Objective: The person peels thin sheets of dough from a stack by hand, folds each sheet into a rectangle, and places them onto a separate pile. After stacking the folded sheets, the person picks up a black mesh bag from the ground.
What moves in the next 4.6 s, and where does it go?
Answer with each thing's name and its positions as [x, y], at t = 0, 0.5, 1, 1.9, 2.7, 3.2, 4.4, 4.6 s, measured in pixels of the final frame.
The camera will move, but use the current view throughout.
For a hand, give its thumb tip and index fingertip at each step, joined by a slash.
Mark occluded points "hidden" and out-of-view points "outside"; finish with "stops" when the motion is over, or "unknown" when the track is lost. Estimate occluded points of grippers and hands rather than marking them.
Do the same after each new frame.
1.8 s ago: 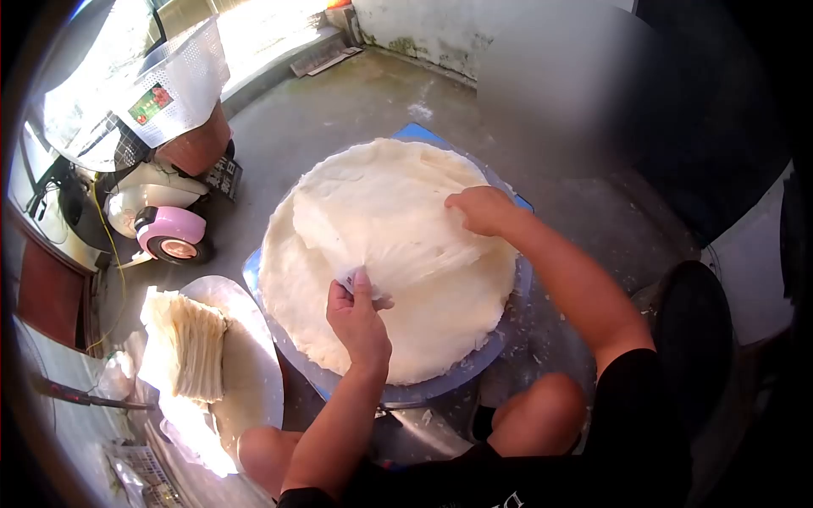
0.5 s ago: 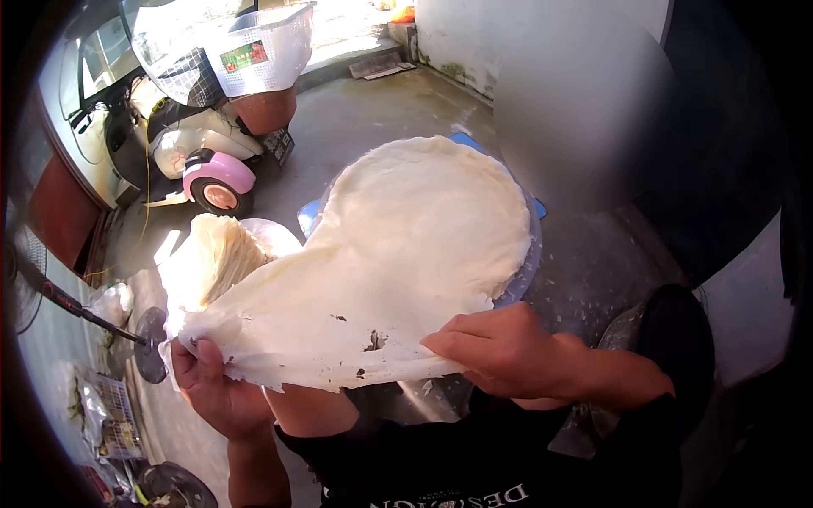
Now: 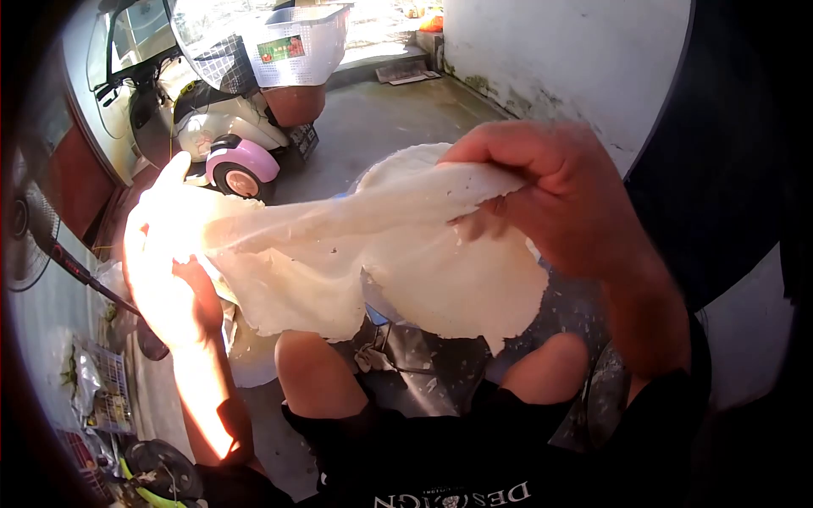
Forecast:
thin pale dough sheet: [368, 248] [434, 197] [450, 178] [449, 236] [451, 243] [442, 241] [420, 247] [421, 241]
left hand: [150, 225]/[172, 183] [341, 123]/[335, 90] [374, 211]/[370, 201] [386, 228]/[381, 200] [344, 264]/[337, 242] [503, 306]/[504, 270] [365, 273]/[365, 279] [359, 264]/[359, 272]
right hand: [482, 195]/[447, 186] [529, 96]/[529, 97] [566, 197]/[561, 186] [525, 220]/[530, 216] [550, 258]/[549, 258] [530, 228]/[530, 227] [442, 258]/[456, 224] [438, 261]/[449, 229]

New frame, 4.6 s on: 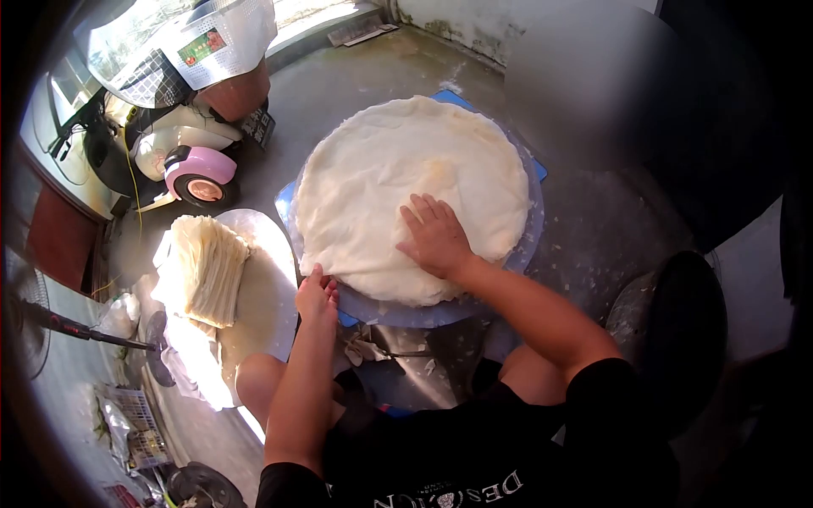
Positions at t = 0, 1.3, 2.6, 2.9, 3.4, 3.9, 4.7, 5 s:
thin pale dough sheet: [379, 226] [431, 209] [379, 224] [193, 313] [168, 371] [209, 359] [227, 337] [227, 337]
left hand: [317, 264]/[320, 271] [381, 205]/[393, 200] [368, 324]/[369, 317] [293, 314]/[299, 295] [221, 374]/[224, 366] [265, 376]/[266, 373] [243, 320]/[237, 302] [375, 272]/[374, 252]
right hand: [400, 248]/[408, 207] [450, 236]/[452, 233] [441, 221]/[441, 214] [280, 222]/[277, 214] [203, 330]/[200, 326] [263, 306]/[259, 299] [508, 187]/[513, 177] [506, 170]/[510, 164]

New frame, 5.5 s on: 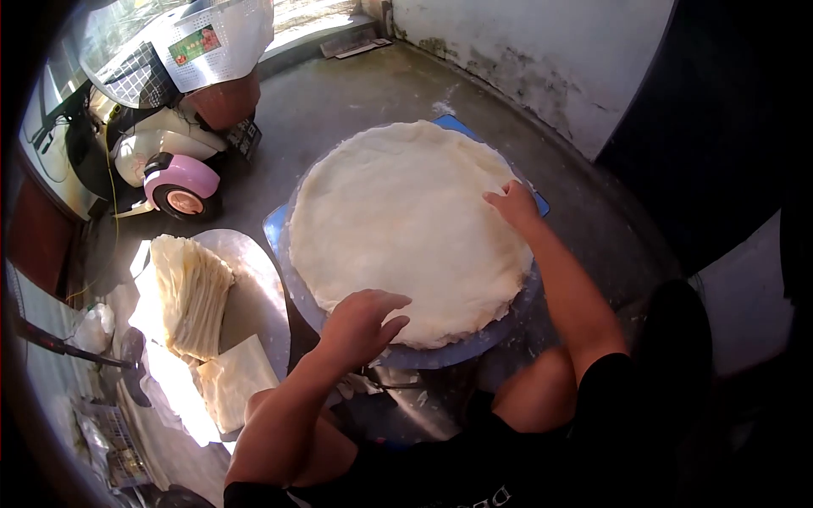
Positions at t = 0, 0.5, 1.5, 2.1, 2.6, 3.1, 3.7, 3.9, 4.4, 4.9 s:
thin pale dough sheet: [409, 231] [419, 226] [353, 254] [395, 157] [415, 262] [411, 245] [403, 254] [403, 253] [406, 252] [382, 265]
left hand: [404, 322]/[406, 305] [342, 252]/[336, 231] [153, 215]/[155, 199] [230, 77]/[219, 69] [306, 334]/[305, 326] [297, 322]/[289, 294] [298, 312]/[292, 296] [302, 315]/[297, 298] [299, 317]/[284, 292] [488, 317]/[480, 282]
right hand: [494, 196]/[500, 190] [366, 241]/[362, 211] [520, 377]/[378, 256] [543, 42]/[550, 49] [536, 305]/[539, 299] [514, 211]/[509, 199] [512, 229]/[521, 218] [505, 242]/[510, 233] [524, 240]/[529, 234] [429, 244]/[428, 239]

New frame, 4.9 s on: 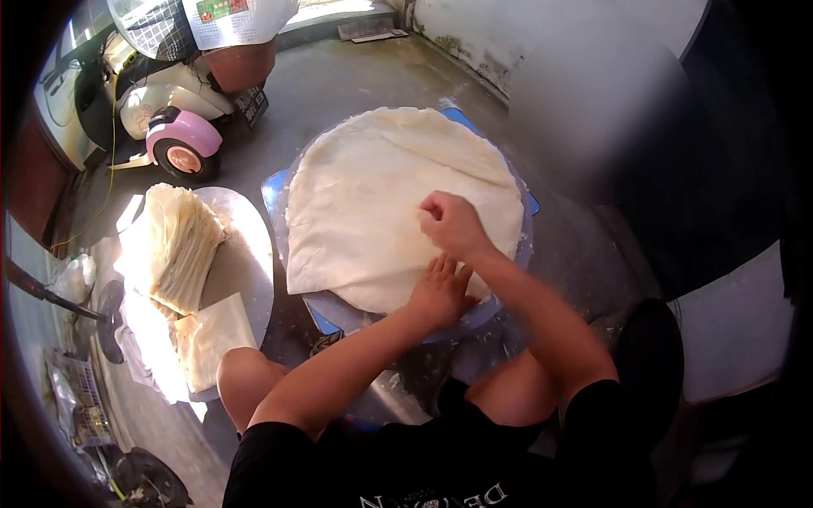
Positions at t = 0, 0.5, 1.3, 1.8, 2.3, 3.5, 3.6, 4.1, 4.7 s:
thin pale dough sheet: [375, 235] [369, 238] [364, 227] [365, 230] [366, 228] [369, 234] [370, 236] [382, 234] [364, 210]
left hand: [471, 299]/[466, 264] [464, 309]/[457, 274] [423, 284]/[421, 264] [417, 278]/[416, 268] [414, 258]/[411, 245] [331, 250]/[319, 240] [310, 264]/[295, 254] [303, 278]/[290, 277] [267, 209]/[285, 220]
right hand: [424, 218]/[424, 214] [397, 233]/[398, 230] [406, 177]/[402, 179] [415, 168]/[414, 168] [436, 191]/[439, 190] [419, 258]/[421, 255] [438, 235]/[437, 237] [468, 239]/[467, 227] [322, 187]/[327, 192]

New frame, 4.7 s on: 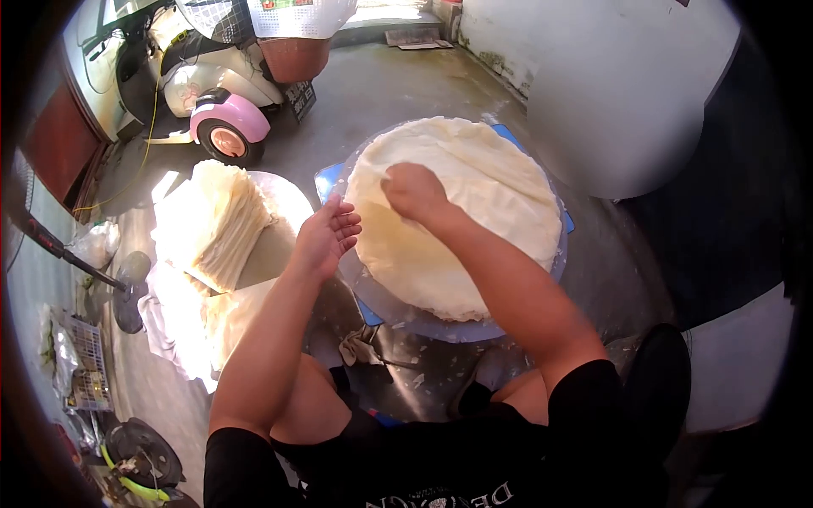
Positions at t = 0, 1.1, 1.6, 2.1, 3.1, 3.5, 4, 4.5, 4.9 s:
thin pale dough sheet: [426, 210] [489, 199] [525, 190] [497, 142] [462, 239] [494, 232] stops
left hand: [334, 196]/[349, 209] [375, 199]/[382, 208] [418, 220]/[444, 231] [355, 122]/[362, 125] [361, 249]/[360, 247] [482, 249]/[486, 237] [473, 239]/[481, 218] [468, 209]/[475, 186] [469, 198]/[472, 173]
right hand: [389, 183]/[391, 188] [588, 157]/[578, 150] [630, 145]/[617, 132] [610, 150]/[601, 143] [553, 256]/[552, 251] [523, 237]/[516, 241] [499, 249]/[498, 237] [504, 253]/[503, 227] [509, 246]/[507, 227]

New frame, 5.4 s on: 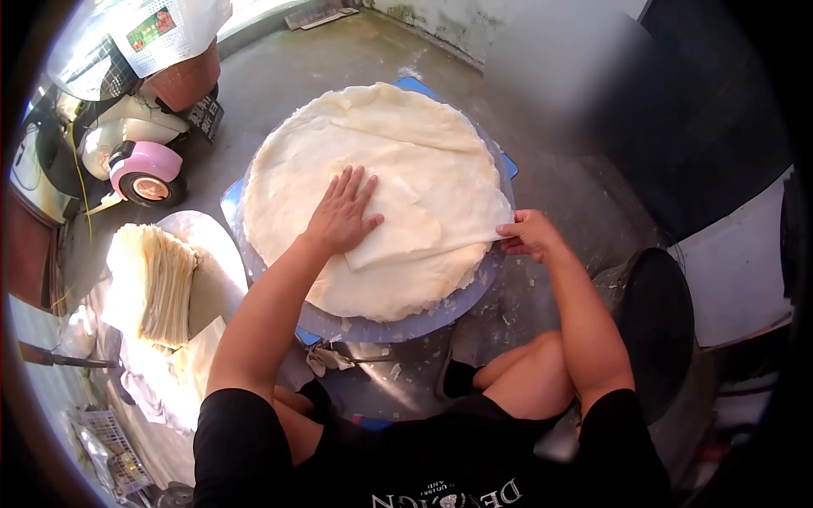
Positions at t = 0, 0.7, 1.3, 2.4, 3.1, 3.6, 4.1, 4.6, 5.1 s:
thin pale dough sheet: [413, 213] [409, 215] [372, 225] [110, 400] [152, 435] [182, 393] [171, 398] [187, 379] [188, 375]
left hand: [378, 217]/[371, 175] [410, 263]/[405, 213] [399, 297]/[400, 277] [205, 322]/[254, 291] [207, 412]/[204, 399] [223, 386]/[228, 379] [209, 402]/[196, 392] [217, 392]/[182, 366] [197, 373]/[175, 348]
right hand: [496, 228]/[499, 226] [504, 210]/[502, 204] [381, 222]/[390, 209] [150, 286]/[144, 253] [147, 377]/[147, 368] [205, 333]/[201, 326] [218, 350]/[203, 343] [229, 356]/[209, 347] [407, 157]/[412, 140]

